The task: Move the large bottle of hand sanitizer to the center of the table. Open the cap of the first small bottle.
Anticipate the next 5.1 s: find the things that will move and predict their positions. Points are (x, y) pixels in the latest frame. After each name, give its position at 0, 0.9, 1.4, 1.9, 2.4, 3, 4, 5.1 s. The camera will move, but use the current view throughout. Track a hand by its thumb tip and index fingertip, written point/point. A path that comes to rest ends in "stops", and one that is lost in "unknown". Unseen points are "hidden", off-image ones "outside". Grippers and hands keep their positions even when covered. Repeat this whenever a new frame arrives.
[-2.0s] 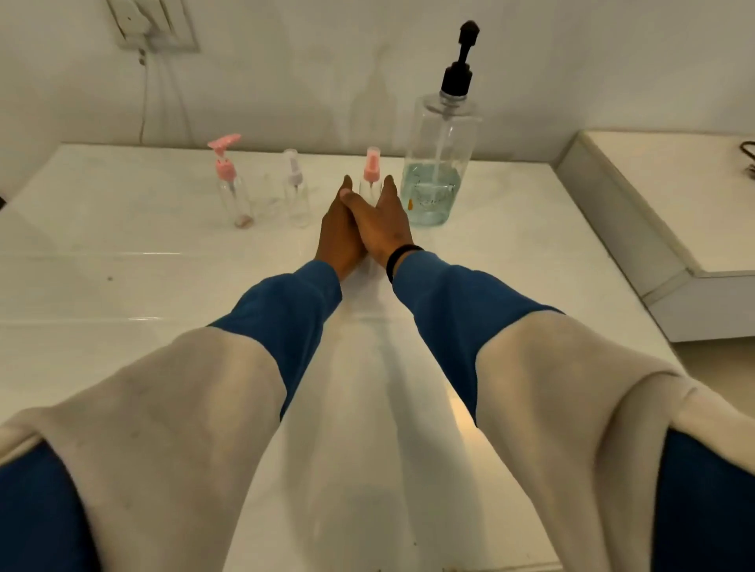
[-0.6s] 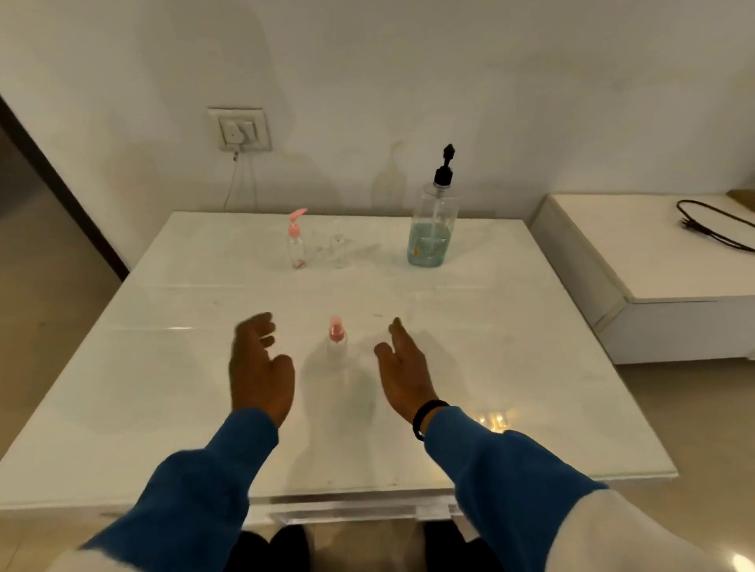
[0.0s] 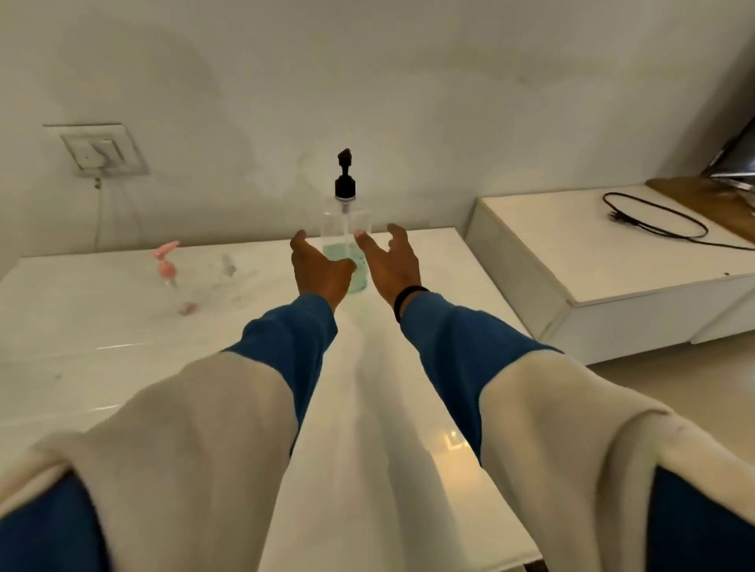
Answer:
large sanitizer bottle with black pump: (347, 242) (353, 272) (364, 359) (355, 388) stops
small clear bottle: (211, 436) (211, 436) (211, 436) (211, 436) (211, 436) (177, 423) hidden hidden
pink spray cap with tube: (206, 400) (206, 400) (206, 400) (206, 400) (206, 400) (190, 381) hidden hidden
left hand: (354, 262)/(305, 233) (356, 285)/(329, 269) (368, 383)/(338, 352) (210, 437)/(228, 464) (228, 435)/(176, 399) (218, 406)/(205, 415) unknown
right hand: (357, 230)/(389, 224) (338, 288)/(367, 266) (346, 393)/(383, 348) (333, 435)/(378, 413) (181, 403)/(203, 357) (175, 397)/(193, 383) unknown

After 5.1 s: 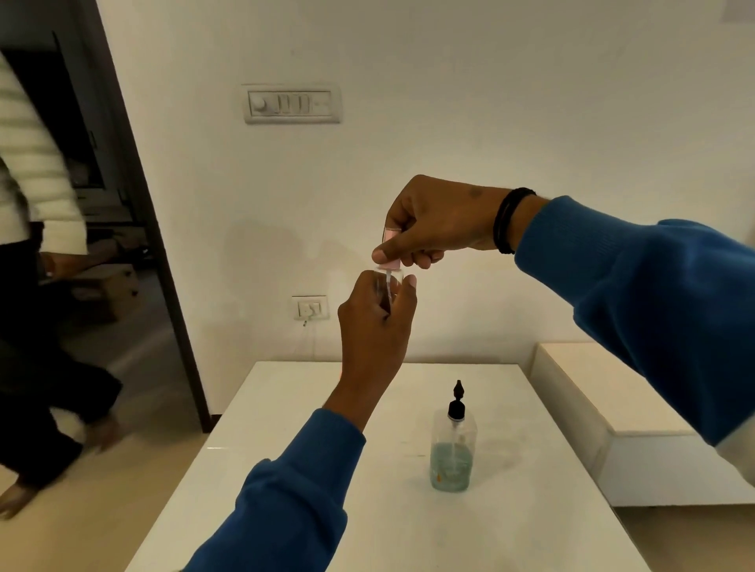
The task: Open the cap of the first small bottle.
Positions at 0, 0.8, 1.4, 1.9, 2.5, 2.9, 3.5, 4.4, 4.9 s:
small clear bottle: (388, 289) (387, 295) (383, 298) (380, 300) (381, 304) (384, 303) (382, 306) (376, 314) (364, 324)
pink spray cap with tube: (390, 246) (388, 254) (383, 252) (380, 255) (383, 255) (384, 254) (380, 257) (386, 241) (435, 218)
left hand: (407, 276)/(395, 303) (405, 279)/(395, 306) (402, 284)/(393, 307) (398, 286)/(389, 309) (400, 290)/(391, 310) (401, 289)/(392, 309) (401, 292)/(392, 312) (395, 305)/(385, 326) (382, 315)/(374, 333)
right hand: (376, 254)/(393, 261) (370, 259)/(386, 262) (370, 266)/(381, 265) (363, 261)/(381, 264) (365, 270)/(378, 270) (358, 265)/(387, 266) (363, 269)/(387, 270) (375, 260)/(379, 254) (423, 226)/(427, 224)

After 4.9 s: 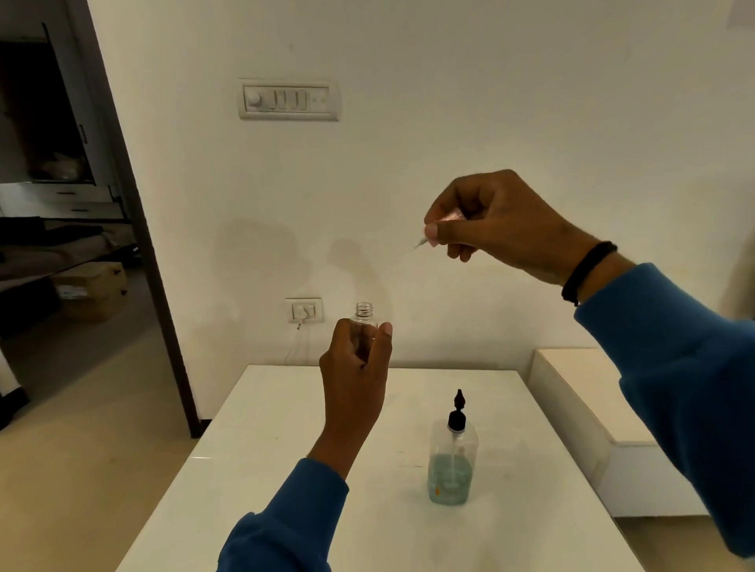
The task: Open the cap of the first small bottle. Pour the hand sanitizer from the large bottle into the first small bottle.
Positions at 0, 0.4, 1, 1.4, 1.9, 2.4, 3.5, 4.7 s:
large sanitizer bottle with black pump: (452, 463) (452, 463) (452, 463) (452, 463) (452, 463) (452, 463) (452, 463) (462, 451)
small clear bottle: (363, 334) (356, 371) (345, 441) (332, 446) (344, 438) (421, 421) (423, 432) (441, 408)
pink spray cap with tube: (449, 222) (425, 333) (378, 467) (366, 486) (375, 488) (375, 488) (375, 488) hidden
left hand: (383, 324)/(374, 344) (374, 365)/(364, 378) (361, 437)/(352, 436) (347, 440)/(339, 435) (359, 432)/(349, 421) (435, 422)/(419, 399) (437, 428)/(425, 415) (451, 414)/(436, 398)
right hand: (430, 229)/(434, 227) (422, 331)/(429, 328) (369, 472)/(375, 473) (361, 495)/(366, 495) (377, 454)/(380, 446) (469, 397)/(479, 396) (455, 411)/(471, 405) (468, 408)/(473, 393)

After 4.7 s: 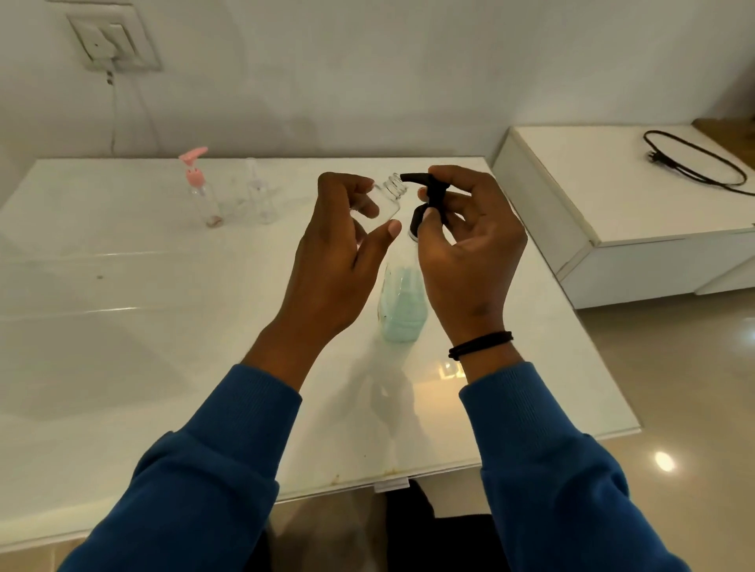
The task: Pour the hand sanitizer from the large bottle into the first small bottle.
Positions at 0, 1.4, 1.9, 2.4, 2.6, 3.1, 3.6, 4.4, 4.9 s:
small clear bottle: (375, 209) (374, 213) (370, 215) (372, 214) (374, 219) (371, 217) (371, 215) (370, 223) (376, 218)
left hand: (394, 219)/(364, 190) (385, 225)/(360, 188) (384, 227)/(356, 193) (384, 225)/(357, 188) (385, 231)/(360, 195) (382, 227)/(355, 193) (382, 225)/(355, 191) (381, 234)/(355, 199) (385, 233)/(357, 195)
right hand: (429, 206)/(443, 174) (458, 198)/(442, 187) (456, 199)/(441, 181) (458, 201)/(436, 173) (461, 205)/(438, 179) (460, 208)/(435, 174) (457, 205)/(435, 171) (449, 210)/(436, 182) (456, 208)/(436, 175)

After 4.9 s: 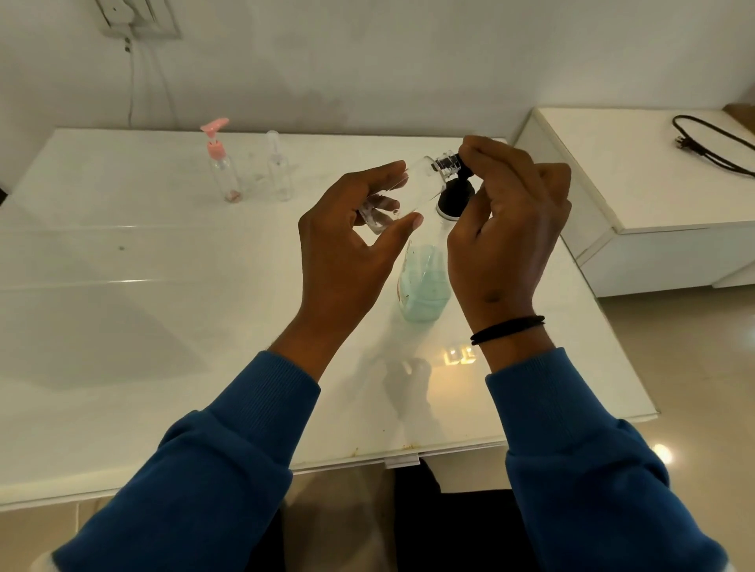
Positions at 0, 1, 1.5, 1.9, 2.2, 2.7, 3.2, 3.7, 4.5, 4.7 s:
right hand: (490, 183)/(471, 148) (497, 182)/(475, 141) (501, 176)/(476, 141) (491, 184)/(468, 153) (493, 178)/(472, 145) (488, 172)/(471, 144) (480, 172)/(475, 145) (479, 169)/(477, 151) (479, 173)/(475, 157) (479, 176)/(475, 160)

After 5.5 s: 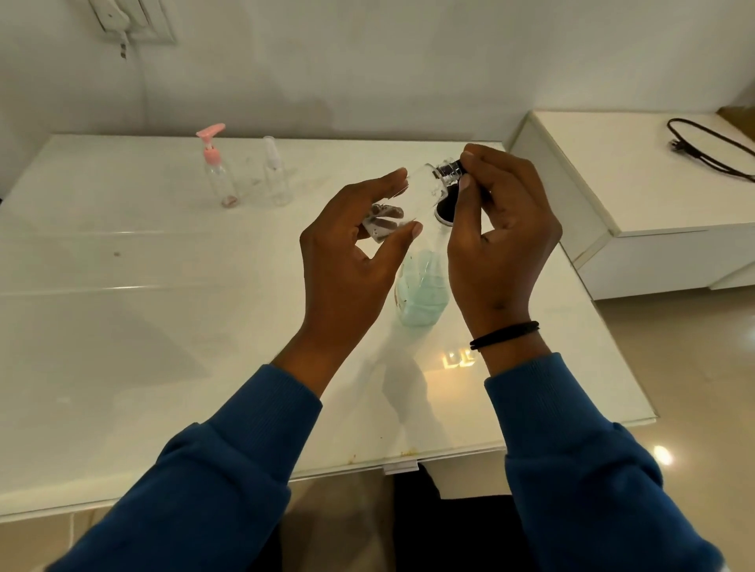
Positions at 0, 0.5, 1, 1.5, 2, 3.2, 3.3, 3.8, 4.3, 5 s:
left hand: (413, 218)/(389, 175) (413, 218)/(389, 176) (413, 216)/(388, 173) (415, 215)/(390, 173) (414, 215)/(389, 173) (410, 213)/(386, 171) (409, 216)/(387, 175) (410, 217)/(388, 175) (409, 210)/(388, 170) (404, 205)/(382, 164)
right hand: (476, 177)/(471, 159) (477, 178)/(472, 160) (486, 179)/(472, 155) (491, 184)/(474, 153) (495, 182)/(472, 148) (470, 175)/(474, 153) (467, 179)/(476, 153) stops

